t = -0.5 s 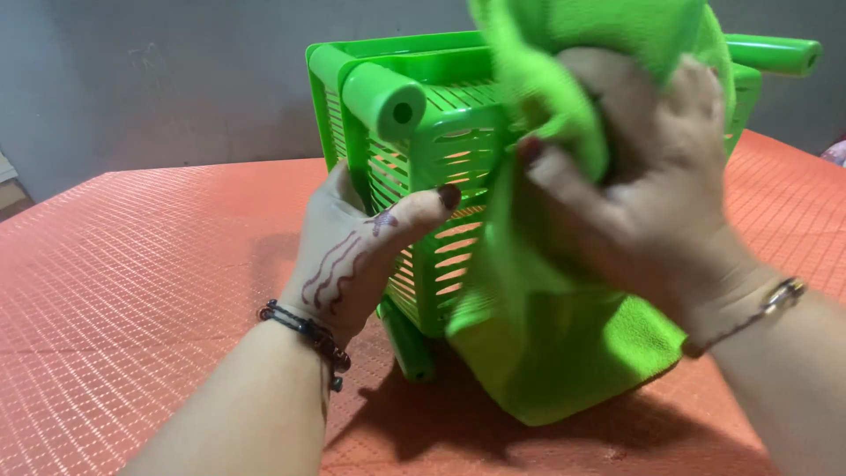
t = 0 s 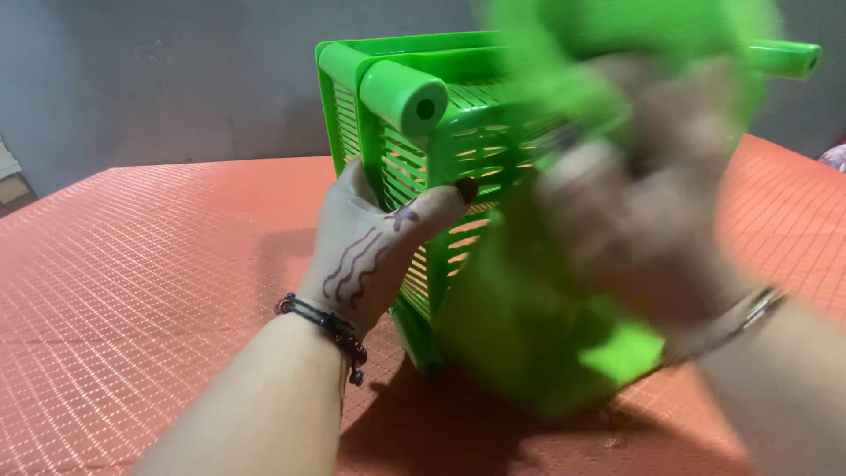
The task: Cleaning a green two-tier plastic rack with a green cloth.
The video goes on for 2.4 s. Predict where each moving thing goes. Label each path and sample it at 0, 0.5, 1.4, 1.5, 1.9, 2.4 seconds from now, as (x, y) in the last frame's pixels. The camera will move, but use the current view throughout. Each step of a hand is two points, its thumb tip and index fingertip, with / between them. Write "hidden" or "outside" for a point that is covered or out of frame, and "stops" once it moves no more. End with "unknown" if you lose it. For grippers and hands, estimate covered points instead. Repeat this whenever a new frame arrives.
green two-tier plastic rack: (516, 185) (511, 181) (518, 191) (513, 184) (533, 162) (523, 172)
green cloth: (595, 212) (670, 194) (692, 194) (691, 194) (569, 190) (696, 193)
left hand: (454, 190)/(432, 143) (462, 187)/(443, 150) (465, 197)/(402, 147) (469, 210)/(407, 157) (469, 176)/(436, 163) (467, 187)/(436, 161)
right hand: (577, 161)/(591, 78) (695, 145)/(731, 88) (693, 160)/(745, 99) (695, 169)/(745, 106) (495, 208)/(498, 116) (689, 157)/(743, 102)

